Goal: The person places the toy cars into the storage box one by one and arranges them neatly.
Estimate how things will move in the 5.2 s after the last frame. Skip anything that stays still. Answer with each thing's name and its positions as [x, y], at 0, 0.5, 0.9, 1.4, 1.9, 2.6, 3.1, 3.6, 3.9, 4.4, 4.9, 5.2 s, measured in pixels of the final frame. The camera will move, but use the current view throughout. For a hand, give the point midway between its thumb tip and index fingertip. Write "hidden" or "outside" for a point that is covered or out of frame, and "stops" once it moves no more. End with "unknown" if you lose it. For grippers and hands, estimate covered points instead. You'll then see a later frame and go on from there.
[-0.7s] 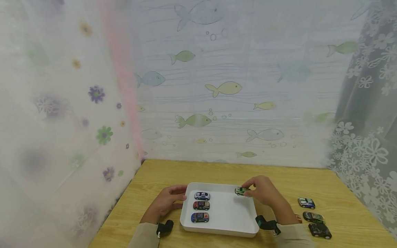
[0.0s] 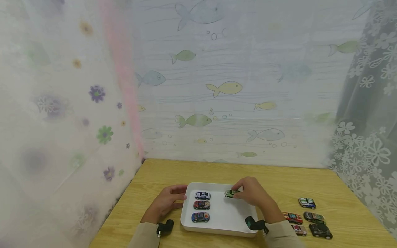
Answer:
green toy car: [232, 194] [225, 196] [222, 197] stops
right hand: [231, 194] [224, 195] [222, 197] [220, 197] [221, 198] [227, 193] [241, 192] [256, 195] [265, 200] [280, 208] [286, 215] [286, 217]

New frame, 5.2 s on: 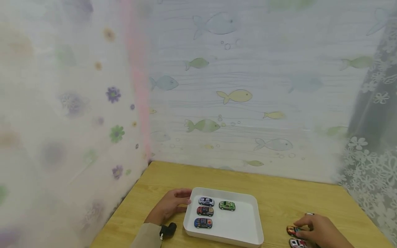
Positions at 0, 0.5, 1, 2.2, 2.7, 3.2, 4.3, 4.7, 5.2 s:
red and orange toy car: [296, 231] [297, 231] [292, 227] [264, 202] [255, 200] [247, 204] [235, 216] [233, 216] [229, 215]
right hand: [292, 230] [292, 231] [288, 227] [260, 202] [252, 200] [243, 204] [231, 215] stops

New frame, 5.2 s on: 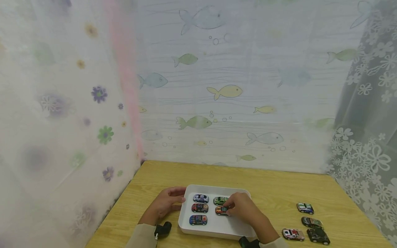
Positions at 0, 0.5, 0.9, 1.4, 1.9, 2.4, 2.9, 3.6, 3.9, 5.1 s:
white and red toy car: [293, 234] [293, 234] [293, 234] [293, 234] [293, 234] [293, 234] [293, 234] [291, 235] [289, 232] [279, 223]
right hand: [223, 210] [223, 210] [222, 210] [228, 205] [243, 208] [261, 212] [278, 220] [292, 231] [292, 232] [279, 223]

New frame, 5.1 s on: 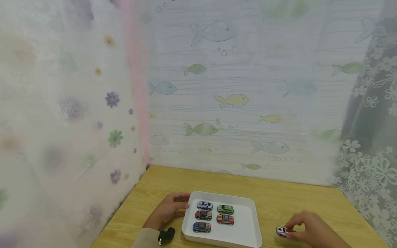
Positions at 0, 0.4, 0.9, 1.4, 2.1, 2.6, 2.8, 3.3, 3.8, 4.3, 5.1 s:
white and red toy car: [284, 232] [274, 226] [263, 218] [256, 211] [242, 217] [235, 222] [233, 225] [228, 229] [226, 230] stops
right hand: [284, 233] [274, 227] [261, 220] [255, 212] [240, 217] [234, 222] [232, 225] [227, 229] [224, 230] [222, 230] [244, 213]

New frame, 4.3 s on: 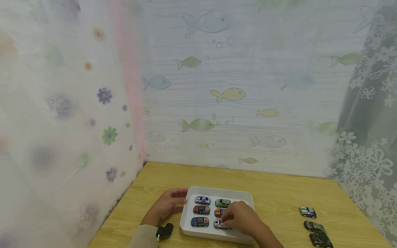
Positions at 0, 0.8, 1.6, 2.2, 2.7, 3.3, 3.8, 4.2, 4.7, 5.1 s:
white, blue and green toy car: [308, 211] [308, 211] [308, 211] [308, 211] [307, 211] [304, 211] [297, 210] [288, 209] [278, 206] [270, 201]
right hand: [220, 224] [242, 207] [278, 198] [295, 202] [300, 209] [299, 210] [292, 209] [284, 207] [273, 204] [266, 198]

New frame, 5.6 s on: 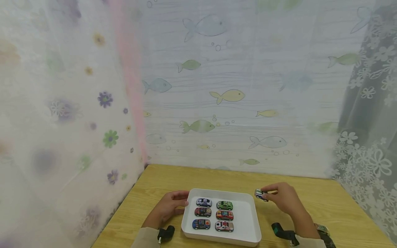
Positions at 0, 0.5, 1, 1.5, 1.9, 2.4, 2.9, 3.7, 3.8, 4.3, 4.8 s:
white, blue and green toy car: [262, 196] [248, 196] [244, 205] stops
right hand: [259, 194] [246, 195] [242, 202] [243, 205] [242, 205] [252, 198] [288, 205] [312, 223] [312, 224] [311, 227] [309, 225]

